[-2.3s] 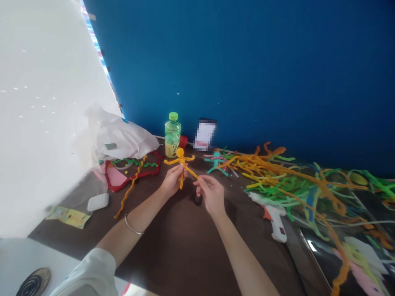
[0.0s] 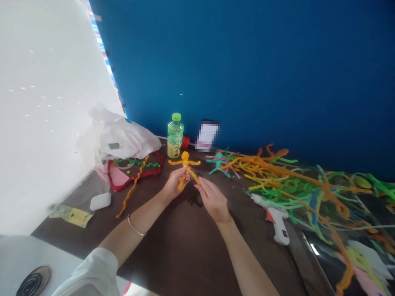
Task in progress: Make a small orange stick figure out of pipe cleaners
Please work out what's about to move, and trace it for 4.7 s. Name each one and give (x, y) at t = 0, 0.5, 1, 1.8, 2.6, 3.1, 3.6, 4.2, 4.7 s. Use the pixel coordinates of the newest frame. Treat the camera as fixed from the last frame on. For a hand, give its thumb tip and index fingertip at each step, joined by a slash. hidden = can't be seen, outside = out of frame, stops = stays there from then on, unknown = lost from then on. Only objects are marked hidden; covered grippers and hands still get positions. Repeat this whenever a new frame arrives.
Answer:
orange pipe cleaner stick figure: (186, 165) (185, 165) (187, 166) (186, 166) (197, 178) (194, 176) (195, 178) (197, 181) (197, 182)
left hand: (186, 166)/(188, 168) (187, 166)/(190, 167) (190, 167)/(192, 168) (191, 171)/(189, 167) (198, 179)/(197, 176) (195, 175)/(192, 175) (197, 177)/(195, 177) (199, 181)/(196, 180) (198, 183)/(195, 181)
right hand: (198, 189)/(195, 179) (203, 184)/(202, 179) (206, 179)/(209, 184) (203, 179)/(202, 177) (208, 178)/(211, 175) (201, 181)/(200, 180) (203, 186)/(197, 182) (203, 181)/(204, 180) (203, 180)/(206, 177)

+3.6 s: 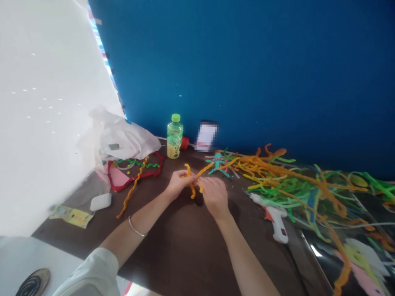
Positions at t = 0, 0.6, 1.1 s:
right hand: (202, 185)/(197, 181) (203, 180)/(204, 180) (202, 180)/(206, 177)

